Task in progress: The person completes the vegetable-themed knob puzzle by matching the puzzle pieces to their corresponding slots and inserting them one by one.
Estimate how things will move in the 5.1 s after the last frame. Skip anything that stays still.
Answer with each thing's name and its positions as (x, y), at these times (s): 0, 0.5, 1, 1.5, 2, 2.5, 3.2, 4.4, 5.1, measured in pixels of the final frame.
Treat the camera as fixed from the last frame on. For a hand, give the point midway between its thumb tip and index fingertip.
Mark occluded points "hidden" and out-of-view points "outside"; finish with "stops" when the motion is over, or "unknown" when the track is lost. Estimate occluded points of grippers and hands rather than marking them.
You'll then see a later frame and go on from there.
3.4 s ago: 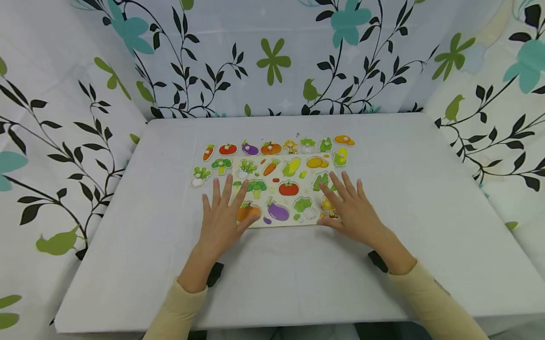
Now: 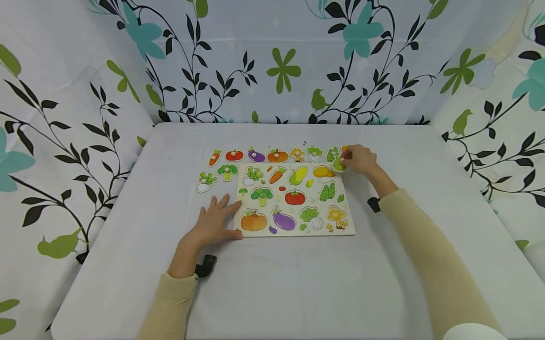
yellow corn puzzle piece: (340, 163) (303, 174) (296, 176) stops
golden potato puzzle piece: (347, 150) (347, 150) (347, 150) (347, 150) (348, 150) (350, 150) (347, 144) (323, 171) (323, 172)
right hand: (336, 161) (301, 172) (294, 176) (292, 176) (329, 148) (349, 151) (344, 147) (318, 172) (328, 153)

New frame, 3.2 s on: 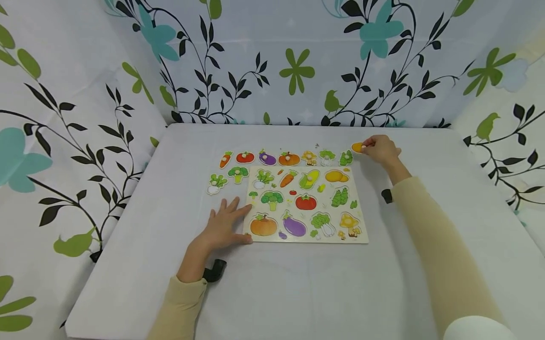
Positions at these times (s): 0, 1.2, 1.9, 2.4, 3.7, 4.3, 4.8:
golden potato puzzle piece: (361, 147) (335, 177) stops
green pea pod puzzle piece: (346, 158) (346, 158) (346, 158) (346, 159) (338, 198) stops
right hand: (358, 150) (330, 176) (341, 156) (342, 157) (335, 198) (332, 196) (328, 157)

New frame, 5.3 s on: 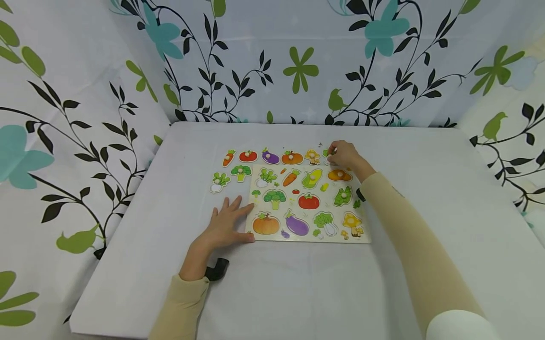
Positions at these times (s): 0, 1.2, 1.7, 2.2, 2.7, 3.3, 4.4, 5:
green and white cabbage puzzle piece: (328, 156) (326, 221) stops
yellow mushroom puzzle piece: (313, 157) (313, 157) (313, 157) (313, 157) (313, 157) (310, 157) (352, 217) (354, 226)
right hand: (324, 157) (320, 221) (320, 227) (316, 206) (309, 157) (307, 158) (343, 210) (346, 224)

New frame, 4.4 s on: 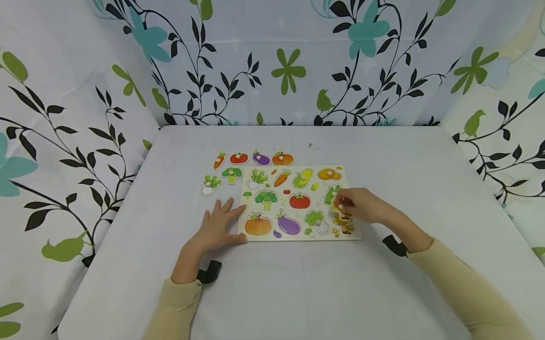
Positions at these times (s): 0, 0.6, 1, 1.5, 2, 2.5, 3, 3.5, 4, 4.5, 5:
orange pumpkin puzzle piece: (283, 159) (283, 159) (283, 159) (283, 159) (283, 159) (283, 159) (283, 159) (283, 159) (280, 159) (280, 166) (258, 215)
right hand: (333, 208) (337, 221) (336, 223) (335, 219) (309, 175) (322, 171) (303, 157) (281, 156) (277, 160) (275, 167) (254, 213)

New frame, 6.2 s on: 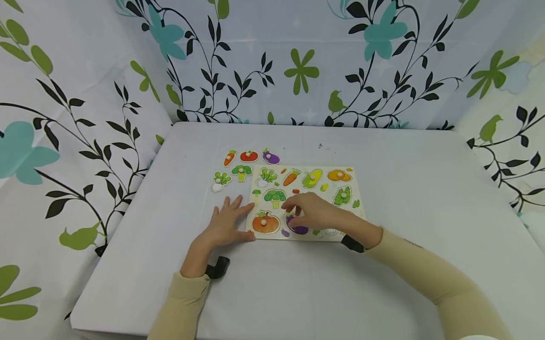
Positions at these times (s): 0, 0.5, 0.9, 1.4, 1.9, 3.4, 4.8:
white radish puzzle piece: (220, 181) (220, 181) (220, 181) (220, 181) (221, 180) (265, 172) (268, 178)
right hand: (281, 216) (347, 193) (353, 205) unknown

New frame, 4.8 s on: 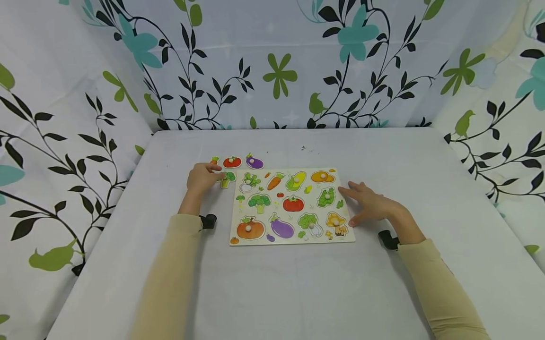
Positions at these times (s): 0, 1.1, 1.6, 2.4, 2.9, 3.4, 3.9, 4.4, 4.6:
green broccoli puzzle piece: (227, 178) (239, 176) (260, 200) stops
orange carrot puzzle piece: (214, 161) (214, 161) (214, 161) (214, 161) (214, 161) (213, 164) (215, 159) (266, 162) (273, 173)
left hand: (218, 173) (232, 175) (254, 197) (250, 194) (209, 156) (208, 164) (212, 159) (259, 165) (266, 173)

